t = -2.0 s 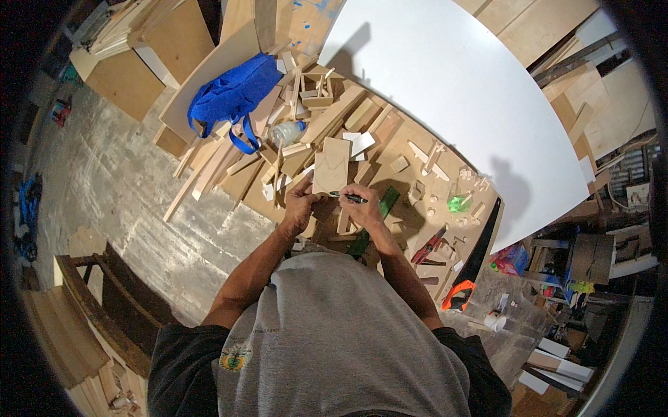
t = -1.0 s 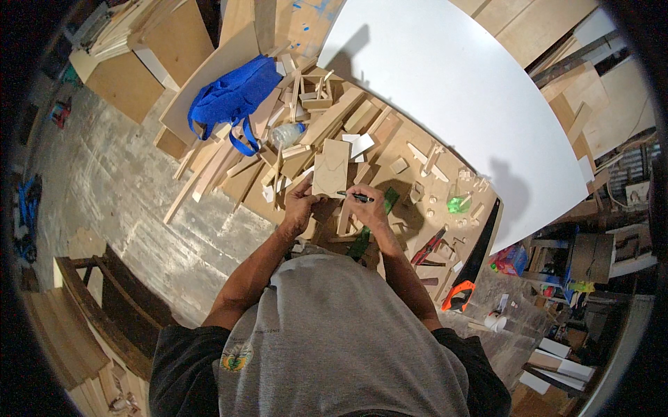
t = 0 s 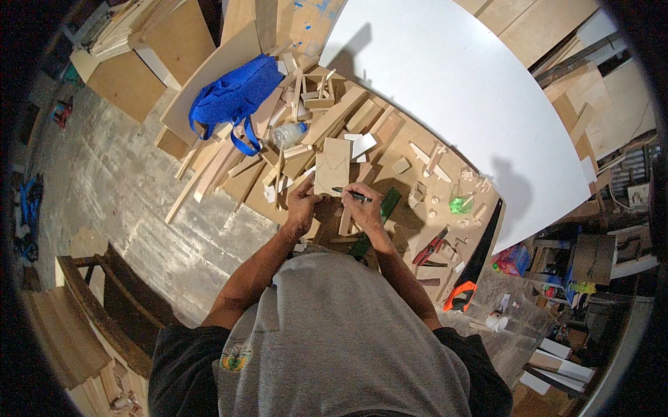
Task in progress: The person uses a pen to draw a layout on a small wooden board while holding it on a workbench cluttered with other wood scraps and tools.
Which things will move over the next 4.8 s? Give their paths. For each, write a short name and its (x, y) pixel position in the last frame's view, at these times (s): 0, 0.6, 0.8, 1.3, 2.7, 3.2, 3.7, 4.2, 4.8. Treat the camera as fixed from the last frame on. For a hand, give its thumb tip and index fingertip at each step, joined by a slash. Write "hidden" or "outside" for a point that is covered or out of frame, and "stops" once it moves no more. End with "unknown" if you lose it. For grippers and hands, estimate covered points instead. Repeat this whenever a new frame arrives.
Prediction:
notched wooden board with drawn outline: (333, 167) (334, 167) (334, 167) (334, 166) (335, 165) (335, 175) (318, 166) (322, 159) (350, 189)
black pen: (352, 194) (355, 193) (355, 193) (355, 192) (369, 192) (379, 190) (376, 195) (337, 184) hidden
left hand: (322, 198)/(316, 173) (321, 200)/(317, 173) (321, 196)/(316, 172) (321, 198)/(317, 173) (317, 192)/(323, 177) (303, 157)/(315, 161) (302, 149)/(305, 153) (315, 132)/(322, 135) (328, 163)/(339, 167)
right hand: (345, 193)/(345, 193) (348, 192)/(349, 193) (348, 191)/(350, 192) (348, 192)/(349, 190) (354, 189)/(354, 179) (364, 185)/(364, 178) (366, 192)/(363, 191) (332, 184)/(343, 187) (365, 215)/(358, 203)

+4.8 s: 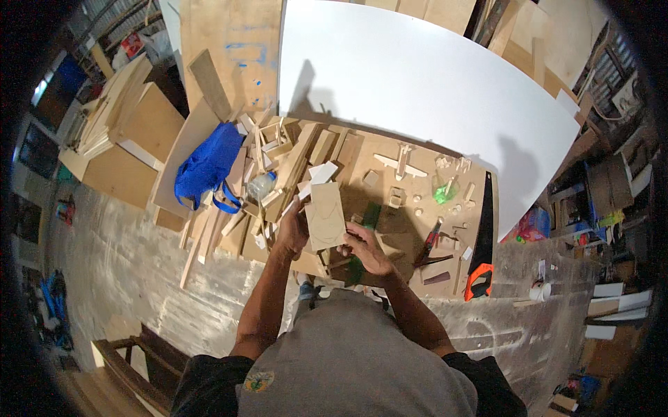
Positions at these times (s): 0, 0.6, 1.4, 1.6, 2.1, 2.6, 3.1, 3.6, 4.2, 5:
notched wooden board with drawn outline: (326, 216) (340, 238) (372, 251) (354, 234) (353, 218) (362, 207) (369, 209) stops
rounded wooden block: (397, 245) (397, 245) (397, 245) (397, 245) (400, 255) (394, 264) (392, 268) stops
left hand: (298, 199)/(311, 200) (322, 246)/(334, 239) (352, 253)/(363, 248) (341, 246)/(347, 240) (344, 236)/(345, 228) (352, 231)/(351, 218) (357, 236)/(359, 227) (379, 249)/(370, 223) (369, 238)/(372, 231) (369, 237)/(372, 232)
right hand: (346, 235)/(337, 226) (359, 258)/(352, 253) (395, 297)/(395, 288) (400, 292)/(404, 283) (385, 275)/(405, 251) (387, 283)/(408, 256) (383, 287)/(407, 262) stops

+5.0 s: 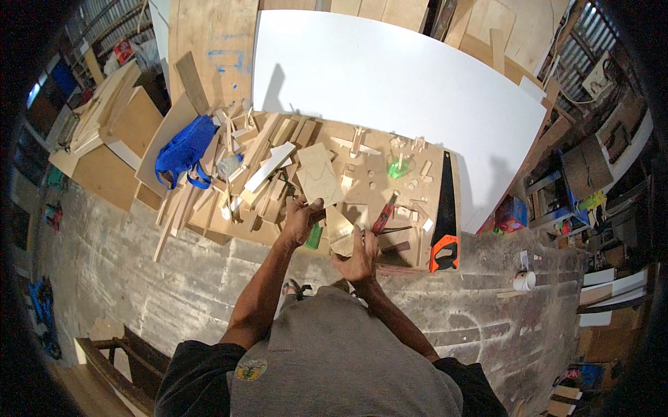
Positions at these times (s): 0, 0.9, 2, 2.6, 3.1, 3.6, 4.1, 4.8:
notched wooden board with drawn outline: (318, 175) (324, 188) (370, 210) (422, 219) (376, 220) (293, 230) (261, 222) (294, 198)
rounded wooden block: (341, 229) (345, 240) hidden (356, 224) stops
left hand: (320, 200)/(323, 197) (328, 214)/(330, 211) (355, 228)/(364, 223) (411, 241)/(414, 230) (379, 245)/(376, 232) (280, 228)/(287, 227) (250, 227)/(257, 222) (279, 199)/(290, 199)
right hand: (336, 254)/(358, 226) (339, 259)/(361, 230) (404, 274)/(421, 260) (436, 272)/(439, 257) (400, 242)/(392, 233) (335, 235)/(331, 232) (413, 234)/(413, 233) (346, 248)/(363, 222)

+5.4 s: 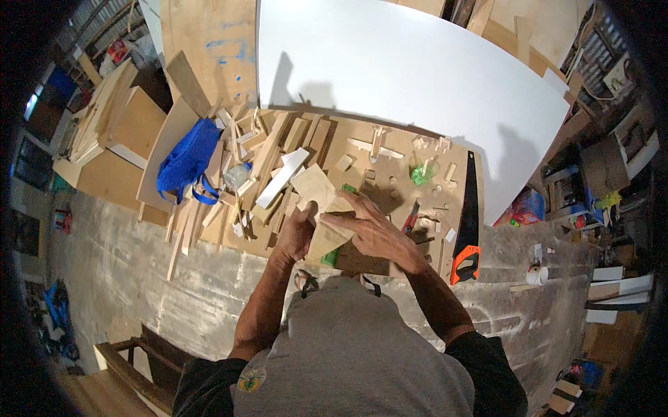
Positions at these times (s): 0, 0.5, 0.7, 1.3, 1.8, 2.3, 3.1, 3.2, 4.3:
notched wooden board with drawn outline: (314, 189) (317, 192) (317, 193) (316, 205) (312, 205) (310, 207) (305, 211) (304, 211) (237, 233)
rounded wooden block: (330, 236) (342, 209) (341, 209) (340, 210) (331, 215) (333, 215) (347, 229) (350, 229) (353, 248)
left hand: (307, 207)/(318, 196) (319, 210)/(324, 196) (317, 209)/(324, 199) (316, 217)/(331, 212) (306, 213)/(319, 211) (324, 221)/(321, 205) (295, 214)/(304, 209) (294, 213)/(304, 208) (231, 243)/(231, 232)
right hand: (358, 232)/(331, 215) (330, 231)/(347, 207) (330, 231)/(347, 205) (328, 232)/(347, 203) (344, 241)/(340, 211) (350, 240)/(338, 213) (358, 254)/(355, 224) (362, 255)/(360, 225) (338, 205)/(338, 203)

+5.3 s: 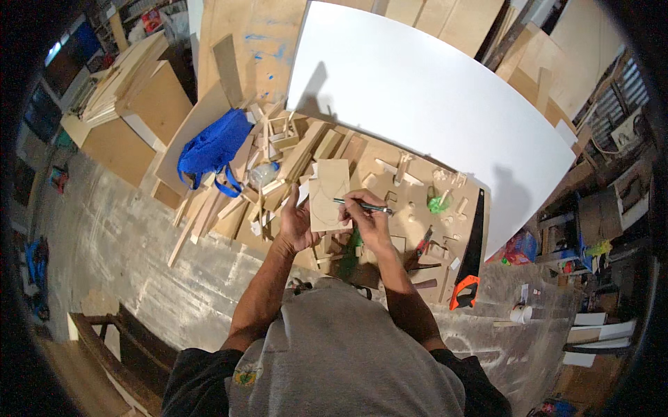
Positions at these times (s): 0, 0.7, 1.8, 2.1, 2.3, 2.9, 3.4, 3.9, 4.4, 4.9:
notched wooden board with drawn outline: (330, 195) (357, 204) (355, 211) (355, 211) (355, 212) (355, 212) (351, 210) (344, 205) (347, 212) (348, 211)
black pen: (363, 205) (375, 206) (372, 216) (374, 214) (372, 219) (363, 226) (372, 222) (390, 217) (393, 209) (394, 211)
left hand: (293, 183)/(335, 186) (334, 195)/(358, 200) (333, 202)/(358, 211) (333, 202)/(357, 208) (334, 201)/(358, 210) (334, 202)/(357, 213) (328, 200)/(353, 204) (319, 196)/(352, 198) (324, 198)/(357, 200) (324, 199)/(357, 201)
right hand: (348, 202)/(347, 201) (360, 202)/(362, 197) (358, 212)/(360, 209) (361, 210)/(363, 207) (357, 215)/(359, 213) (348, 224)/(352, 221) (359, 221)/(360, 221) (375, 211)/(374, 210) stops

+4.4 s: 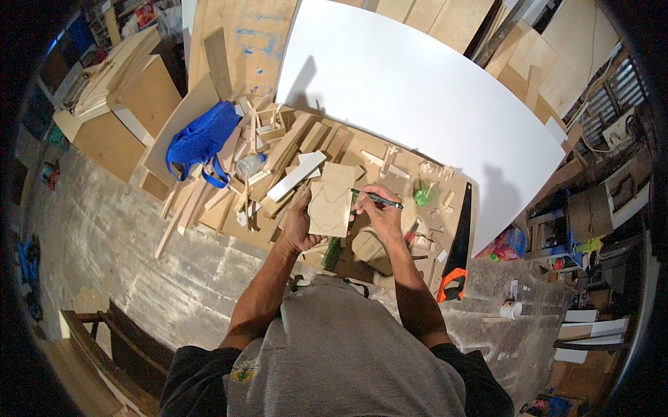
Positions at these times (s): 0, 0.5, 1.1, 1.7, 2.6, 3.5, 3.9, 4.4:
black pen: (377, 198) (378, 200) (376, 204) (377, 212) (378, 211) (381, 208) (381, 203) (379, 197)
right hand: (362, 196)/(361, 191) (361, 197)/(361, 194) (360, 202)/(358, 200) (359, 210)/(359, 207) (358, 209)/(359, 206) (359, 205)/(360, 203) (362, 201)/(361, 199) (361, 196)/(362, 194)

